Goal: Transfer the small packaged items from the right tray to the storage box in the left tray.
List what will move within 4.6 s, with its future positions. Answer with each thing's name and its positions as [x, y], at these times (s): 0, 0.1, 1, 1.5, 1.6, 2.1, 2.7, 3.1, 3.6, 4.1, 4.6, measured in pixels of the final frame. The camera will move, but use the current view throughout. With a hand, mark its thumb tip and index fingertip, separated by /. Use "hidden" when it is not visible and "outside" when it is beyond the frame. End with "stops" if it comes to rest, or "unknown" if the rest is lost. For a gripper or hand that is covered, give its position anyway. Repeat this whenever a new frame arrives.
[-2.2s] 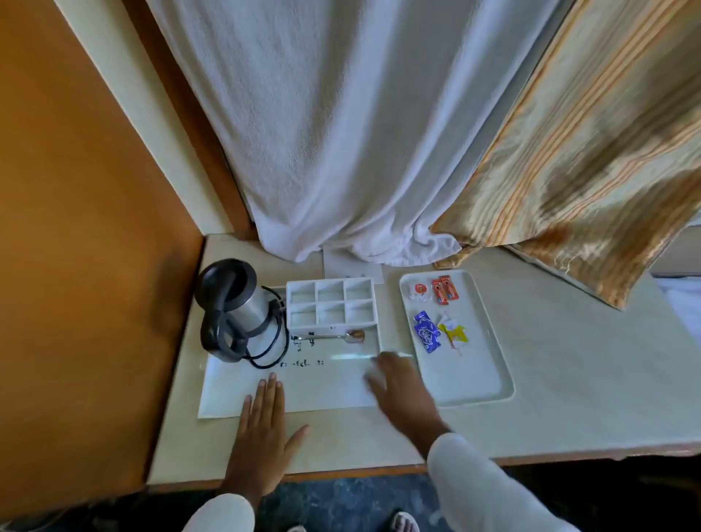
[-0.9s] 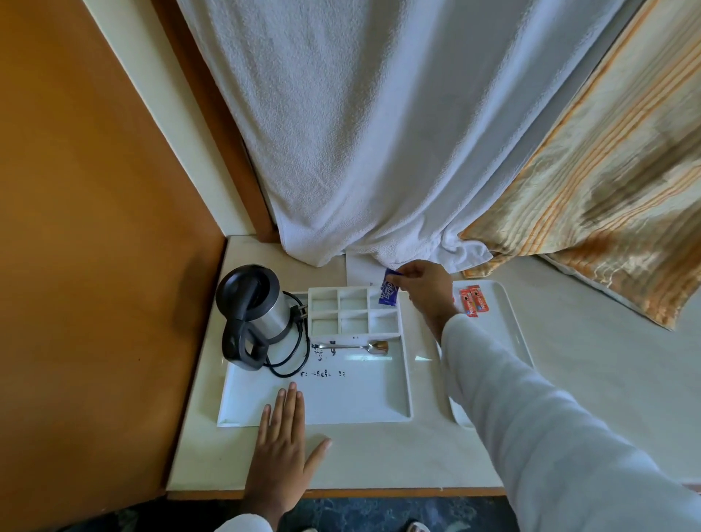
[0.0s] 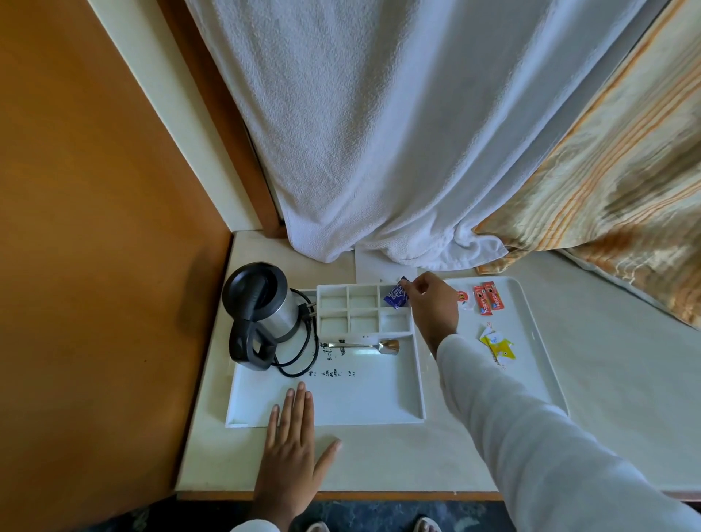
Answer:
yellow tea bags: [497, 346] [497, 346] [497, 346] [497, 346] [497, 346] [487, 355] [404, 318] [402, 321] stops
white sachet with orange logo: [463, 297] [463, 297] [463, 297] [463, 297] [463, 297] [463, 297] [463, 297] [463, 297] [463, 297] [453, 297] [381, 280]
right hand: [404, 279]/[411, 292] [403, 280]/[410, 293] [396, 290]/[407, 296] [493, 331]/[510, 325] [489, 340]/[505, 344] [481, 352]/[489, 347] [405, 313]/[412, 320] [412, 310]/[415, 328] [454, 299]/[465, 305] [452, 294]/[462, 304] [380, 279]/[385, 272]

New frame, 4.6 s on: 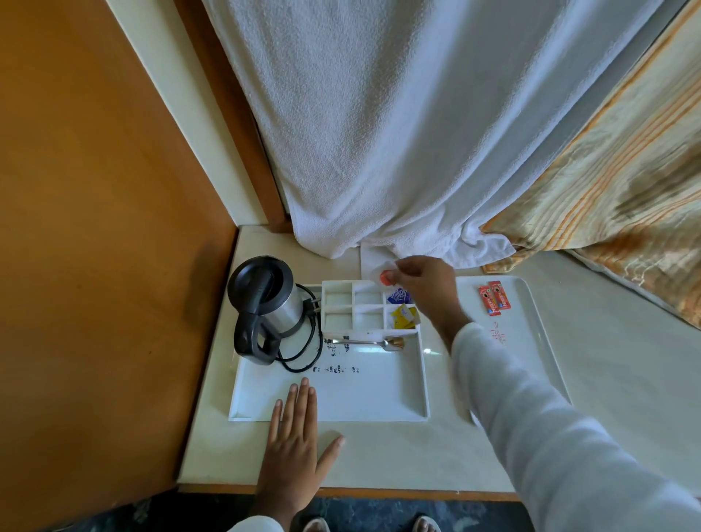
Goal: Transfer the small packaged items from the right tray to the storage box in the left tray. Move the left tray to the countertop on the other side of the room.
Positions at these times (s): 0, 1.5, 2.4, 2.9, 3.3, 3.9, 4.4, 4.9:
blue sachets: [400, 295] [400, 295] [400, 295] [400, 295] [400, 295] [410, 278] [457, 298] [483, 434]
yellow tea bags: [405, 317] [405, 317] [405, 317] [405, 317] [405, 317] [413, 304] [458, 331] [486, 470]
white sachet with orange logo: [387, 276] [368, 294] [368, 294] [368, 294] [368, 294] [375, 278] [408, 293] [410, 416]
red coffee sachets: [494, 297] [488, 302] [369, 315] [374, 320] [374, 320] [382, 303] [416, 328] [427, 470]
large white tray with kettle and storage box: [330, 358] [330, 358] [330, 358] [330, 358] [330, 357] [335, 344] [357, 384] outside
left hand: [340, 440]/[309, 392] [341, 442]/[310, 393] [341, 440]/[310, 392] [318, 422]/[307, 394] [248, 361]/[243, 355] [244, 326]/[242, 327] [242, 368]/[243, 353] outside
right hand: [387, 275]/[391, 268] [481, 304]/[488, 306] [373, 318]/[376, 322] [422, 325]/[438, 323] [414, 358]/[422, 350] [427, 346]/[434, 345] [475, 395]/[484, 386] outside

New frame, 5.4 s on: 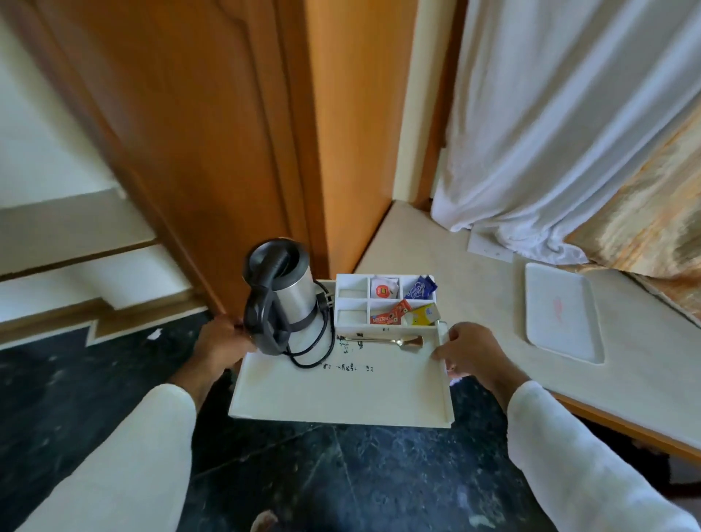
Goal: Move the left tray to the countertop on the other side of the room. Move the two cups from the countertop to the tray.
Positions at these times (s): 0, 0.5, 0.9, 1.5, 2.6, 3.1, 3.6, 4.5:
blue sachets: [421, 287] [223, 262] [119, 231] [68, 187] [101, 195] [94, 190] stops
yellow tea bags: [424, 315] [234, 287] [135, 252] [81, 205] [105, 208] [98, 202] stops
white sachet with orange logo: [383, 289] [199, 270] [98, 243] [46, 197] [82, 200] [75, 195] stops
red coffee sachets: [391, 314] [207, 291] [107, 260] [55, 211] [87, 212] [79, 205] stops
large white tray with kettle and storage box: [344, 354] [159, 338] [61, 303] [14, 241] [53, 228] stops
white cup: hidden [124, 184] [124, 184] [124, 184] [124, 184] [124, 184] [115, 177] [52, 220]
left hand: [262, 346]/[255, 335] [66, 351]/[64, 343] outside outside outside [6, 237]/[10, 245] [30, 250]/[22, 246] [34, 254]/[25, 250]
right hand: [430, 355]/[441, 352] [243, 317]/[248, 305] [145, 278]/[146, 267] [90, 226]/[94, 222] [103, 219]/[112, 218] [109, 189]/[120, 194] [107, 184]/[114, 187] [43, 235]/[52, 235]

